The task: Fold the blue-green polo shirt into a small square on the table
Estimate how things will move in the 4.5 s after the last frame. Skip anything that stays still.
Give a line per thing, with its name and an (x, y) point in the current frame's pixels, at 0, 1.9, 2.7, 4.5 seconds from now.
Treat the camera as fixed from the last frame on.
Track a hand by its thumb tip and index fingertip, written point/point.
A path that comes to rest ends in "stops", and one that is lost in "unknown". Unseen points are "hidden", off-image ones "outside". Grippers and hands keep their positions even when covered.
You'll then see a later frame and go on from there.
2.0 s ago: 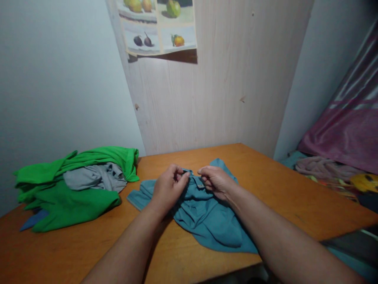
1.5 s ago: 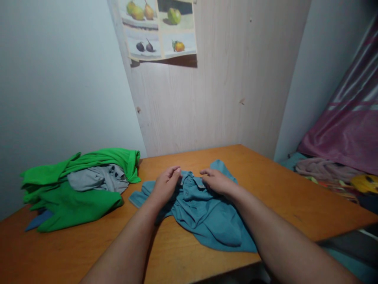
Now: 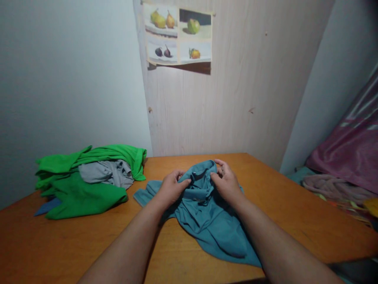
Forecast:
left hand: (191, 180)/(187, 177) (184, 178)/(178, 183) (172, 164)/(170, 173) (177, 170)/(171, 175)

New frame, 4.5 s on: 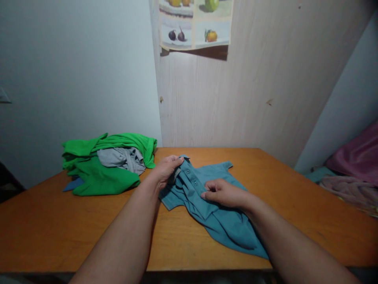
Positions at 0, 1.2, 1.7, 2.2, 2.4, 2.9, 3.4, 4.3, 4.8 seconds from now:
blue-green polo shirt: (211, 209) (210, 207) (211, 207) (210, 209) (209, 209) (210, 206) (211, 199) (212, 198) (214, 206)
left hand: (187, 159)/(182, 164) (201, 163)/(195, 168) (191, 156)/(193, 166) (197, 166)/(193, 172) (198, 169)/(192, 172) (193, 169)/(191, 168) (170, 157)/(169, 157) (168, 161)/(169, 168) (186, 162)/(186, 161)
right hand: (201, 196)/(213, 198) (203, 184)/(209, 188) (207, 181)/(211, 185) (203, 191)/(205, 192) (200, 191)/(202, 193) (207, 177)/(205, 180) (229, 164)/(227, 166) (230, 160)/(228, 163) (216, 168)/(218, 175)

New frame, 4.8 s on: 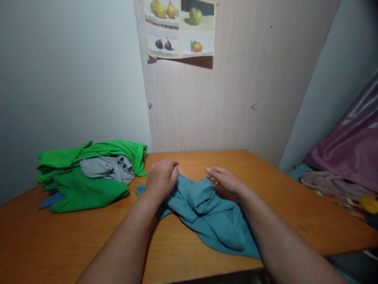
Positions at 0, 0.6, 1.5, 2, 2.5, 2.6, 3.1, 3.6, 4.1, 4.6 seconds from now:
left hand: (176, 168)/(177, 167) (186, 177)/(188, 173) (174, 166)/(172, 170) (197, 174)/(193, 164) (184, 159)/(180, 162) (178, 156)/(174, 159) (173, 156)/(171, 159) (169, 155)/(167, 159) (168, 154)/(166, 158) (169, 154)/(169, 160)
right hand: (207, 172)/(209, 179) (214, 165)/(215, 168) (214, 170)/(215, 168) (203, 174)/(202, 172) (198, 184)/(196, 182) (200, 180)/(197, 179) (208, 171)/(209, 172) (210, 168)/(214, 174) (209, 173)/(211, 176) (211, 170)/(215, 174)

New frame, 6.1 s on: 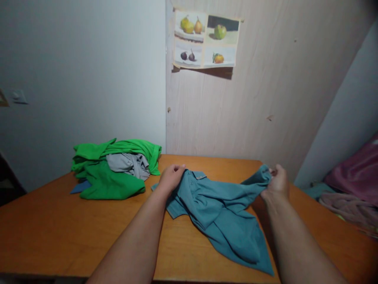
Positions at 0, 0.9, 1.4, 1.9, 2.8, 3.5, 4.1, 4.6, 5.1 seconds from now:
left hand: (186, 166)/(183, 173) (180, 181)/(180, 180) (193, 172)/(197, 169) (205, 176)/(202, 171) (202, 176)/(200, 175) (195, 170)/(194, 171) (192, 166)/(191, 169) (200, 170)/(198, 174) (205, 183)/(207, 174)
right hand: (270, 165)/(268, 172) (219, 186)/(219, 181) (225, 173)/(224, 165) (222, 176)/(219, 176) (223, 176)/(220, 177) (223, 177)/(220, 181) (219, 185)/(215, 180) (233, 171)/(234, 173) (239, 169)/(240, 172)

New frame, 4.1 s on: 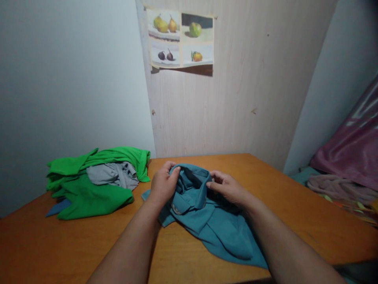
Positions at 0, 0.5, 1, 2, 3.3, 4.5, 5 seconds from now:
blue-green polo shirt: (208, 216) (208, 209) (208, 209) (209, 208) (209, 208) (216, 208) (215, 209)
left hand: (179, 168)/(179, 171) (187, 172)/(186, 176) (193, 184)/(195, 175) (185, 168)/(184, 168) (181, 165)/(180, 168) (182, 183)/(184, 178) (180, 170)/(178, 175)
right hand: (208, 184)/(205, 179) (221, 168)/(223, 170) (226, 165)/(228, 168) (226, 166)/(227, 168) (223, 165)/(224, 171) (234, 160)/(233, 162) (235, 161)/(235, 163)

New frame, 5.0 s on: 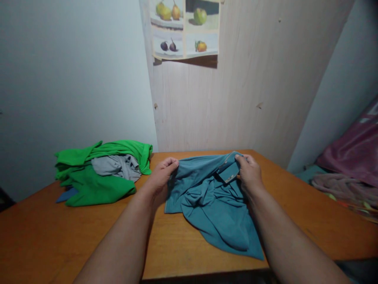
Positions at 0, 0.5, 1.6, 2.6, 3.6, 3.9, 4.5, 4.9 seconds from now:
blue-green polo shirt: (214, 202) (213, 202) (212, 206) (203, 196) (202, 200) (210, 204) (207, 207) (209, 183)
left hand: (181, 163)/(178, 169) (178, 163)/(177, 168) (198, 187)/(194, 187) (160, 160)/(159, 163) (151, 163)/(142, 169) (152, 171)/(143, 178) (166, 197)/(159, 198) (141, 142)/(142, 143)
right hand: (236, 156)/(237, 158) (233, 157)/(233, 160) (216, 170)/(219, 168) (241, 173)/(240, 166) (241, 148)/(247, 152) (247, 156)/(250, 158) (253, 205)/(255, 199) (266, 155)/(266, 156)

